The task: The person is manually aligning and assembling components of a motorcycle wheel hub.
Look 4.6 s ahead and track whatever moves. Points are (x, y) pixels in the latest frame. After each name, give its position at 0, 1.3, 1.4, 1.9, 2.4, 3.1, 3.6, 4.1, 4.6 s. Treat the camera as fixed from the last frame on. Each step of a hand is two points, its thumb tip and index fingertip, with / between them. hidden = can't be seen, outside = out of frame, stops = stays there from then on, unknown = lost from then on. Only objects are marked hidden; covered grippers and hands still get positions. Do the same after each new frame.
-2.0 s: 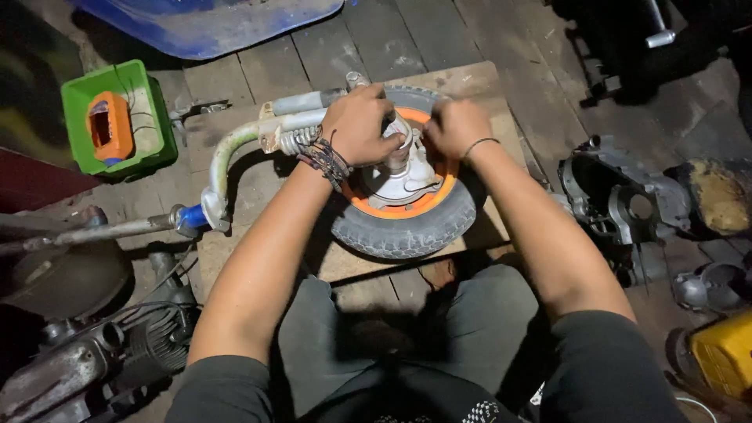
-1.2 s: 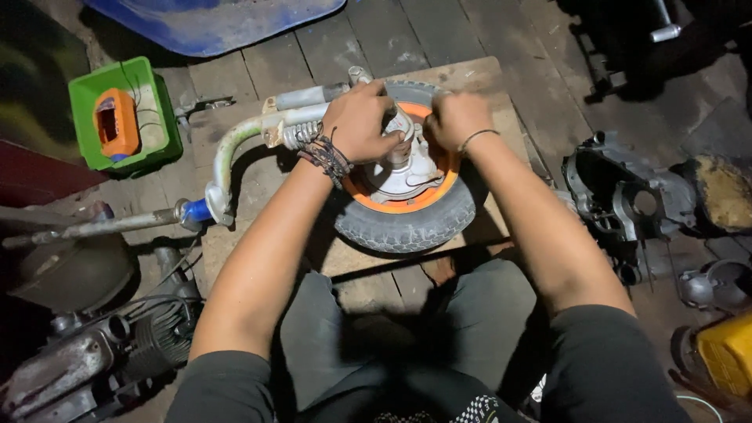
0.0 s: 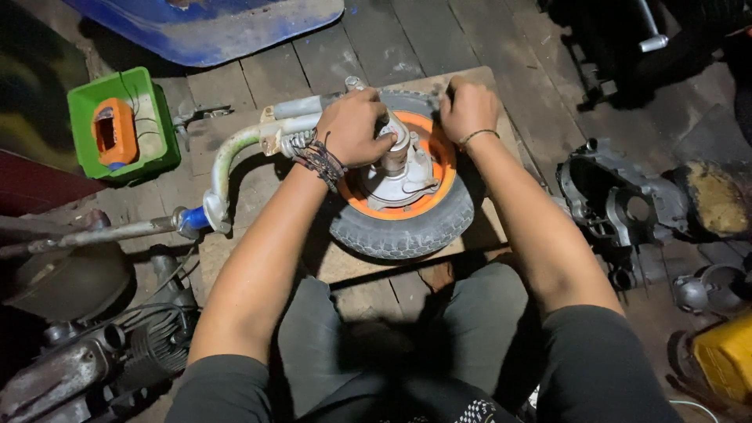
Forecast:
small metal wrench: (444, 94) (431, 125) (440, 117) (448, 103) (444, 111) (465, 105) (470, 104) (487, 90) (482, 118)
left hand: (391, 137)/(379, 128) (394, 134)/(380, 125) (394, 135)/(379, 127) (395, 135)/(379, 125) (393, 135)/(379, 126) (378, 105)/(358, 107) (392, 116)/(383, 149) (364, 101)/(365, 134) (379, 98)/(377, 130)
right hand: (446, 100)/(452, 100) (426, 133)/(433, 130) (440, 117)/(451, 119) (453, 107)/(460, 104) (449, 117)/(455, 114) (469, 109)/(477, 108) (472, 108)/(480, 105) (485, 94)/(497, 100) (480, 117)/(489, 125)

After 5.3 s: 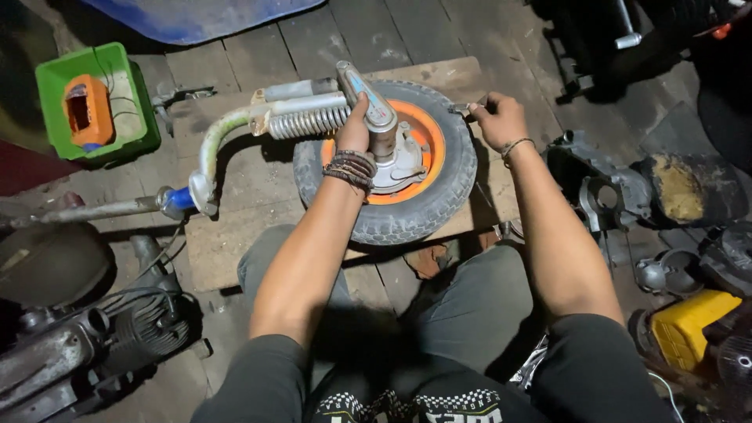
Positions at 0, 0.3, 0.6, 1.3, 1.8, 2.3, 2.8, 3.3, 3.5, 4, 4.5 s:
small metal wrench: (468, 107) (478, 111) (481, 110) (483, 114) (495, 112) (438, 124) (427, 125) (424, 132) (452, 106) (428, 141) (433, 120)
left hand: (374, 78)/(369, 110) (380, 78)/(372, 108) (380, 80)/(371, 112) (385, 93)/(372, 123) (343, 94)/(316, 96) (402, 74)/(390, 62) (405, 72)/(392, 59) (401, 69)/(386, 53) stops
right hand: (473, 104)/(479, 116) (480, 112)/(489, 128) (483, 110)/(493, 125) (483, 118)/(487, 127) (498, 112)/(509, 113) (434, 128)/(447, 131) (432, 136)/(443, 132) (425, 139)/(435, 138) (453, 105)/(463, 104) (438, 151)/(442, 155) (440, 118)/(448, 118)

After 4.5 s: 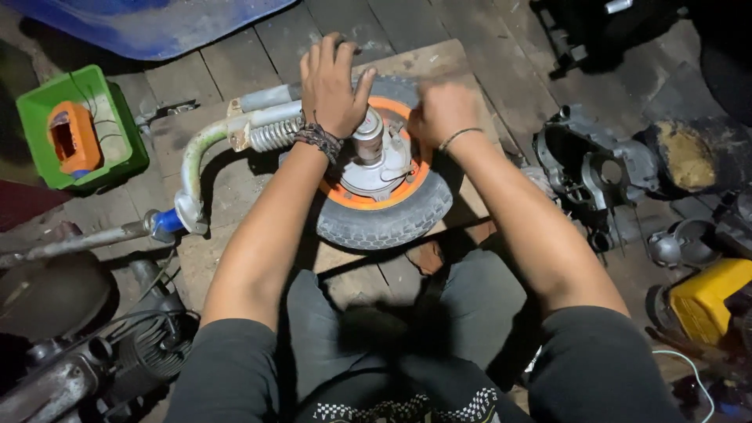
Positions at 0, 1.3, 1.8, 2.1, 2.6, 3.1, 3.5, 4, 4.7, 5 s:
small metal wrench: (414, 115) (418, 128) (407, 123) (403, 122) (398, 122) (403, 98) (416, 86) (403, 123) (406, 119) (409, 77)
right hand: (421, 112)/(430, 111) (414, 134)/(428, 136) (419, 127)/(417, 123) (403, 112)/(418, 108) (404, 131)/(406, 120) (408, 102)/(412, 95) (420, 90)/(428, 89) (409, 130)/(416, 130) (411, 122)/(418, 126) (413, 77)/(425, 81)

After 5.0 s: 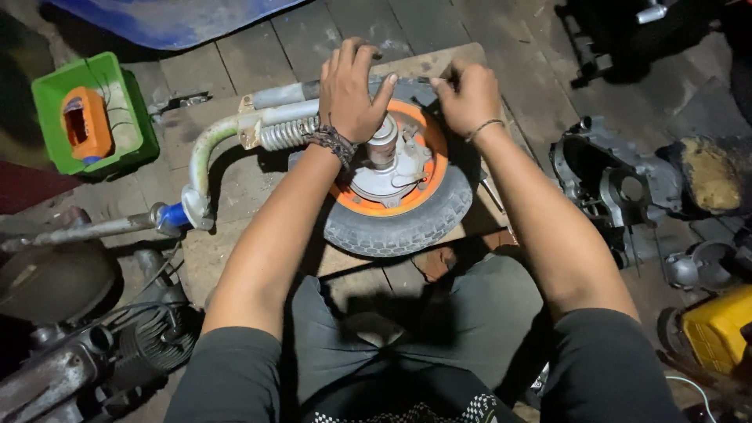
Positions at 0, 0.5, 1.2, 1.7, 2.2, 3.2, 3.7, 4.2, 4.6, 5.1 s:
small metal wrench: (428, 80) (406, 120) (411, 108) (409, 103) (412, 105) (403, 103) (402, 117) (412, 117) (415, 109) (404, 118)
left hand: (393, 75)/(378, 55) (387, 69)/(371, 51) (386, 74)/(372, 57) (387, 77)/(373, 62) (385, 74)/(371, 59) (385, 76)/(369, 62) (387, 80)/(368, 65) (385, 79)/(367, 65) (397, 83)/(385, 70) (399, 82)/(384, 68)
right hand: (432, 80)/(444, 84) (405, 116)/(419, 119) (407, 113)/(418, 109) (415, 108)/(418, 98) (421, 100)/(430, 104) (401, 106)/(414, 109) (403, 115)/(414, 116) (409, 118)/(423, 119) (417, 111)/(428, 117) (399, 127)/(415, 125)

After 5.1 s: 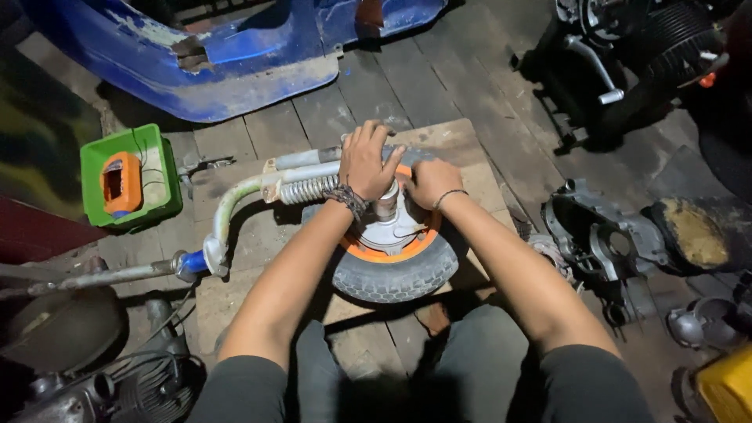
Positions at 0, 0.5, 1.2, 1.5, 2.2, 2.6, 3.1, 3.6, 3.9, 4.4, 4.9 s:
small metal wrench: (408, 177) (409, 164) (423, 163) (427, 158) (452, 149) (416, 165) (399, 168) (406, 173) stops
right hand: (404, 184)/(418, 183) (409, 168)/(420, 171) (420, 169)/(430, 168) (422, 167)/(431, 164) (448, 151)/(458, 153) (414, 168)/(415, 162) (408, 181)/(406, 178) (411, 185)/(412, 180) stops

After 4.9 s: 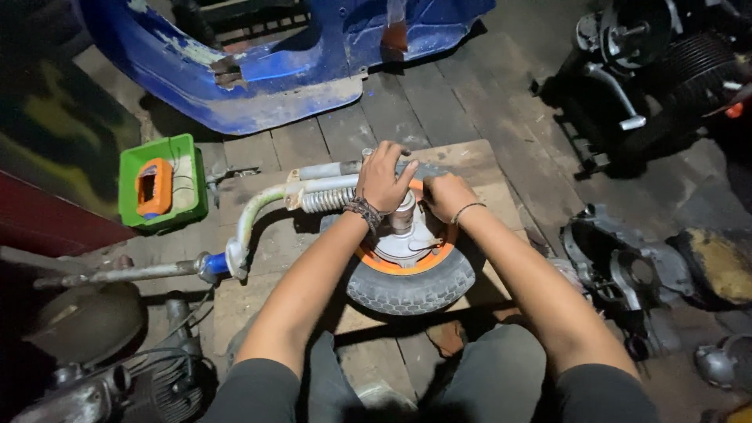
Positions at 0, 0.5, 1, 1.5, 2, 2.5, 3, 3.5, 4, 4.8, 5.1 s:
small metal wrench: (425, 190) (422, 191) (430, 191) (432, 187) (423, 199) (429, 199) (440, 194) (427, 201) (447, 165) (433, 193) (429, 201)
right hand: (428, 200)/(427, 194) (433, 203)/(431, 199) (435, 199)/(438, 200) (433, 190)/(441, 189) (434, 212)/(435, 206) (435, 209)/(436, 206) (442, 192)/(449, 192) (433, 204)/(435, 199) (448, 169)/(451, 167) (440, 194)/(443, 195) (437, 203)/(439, 202)

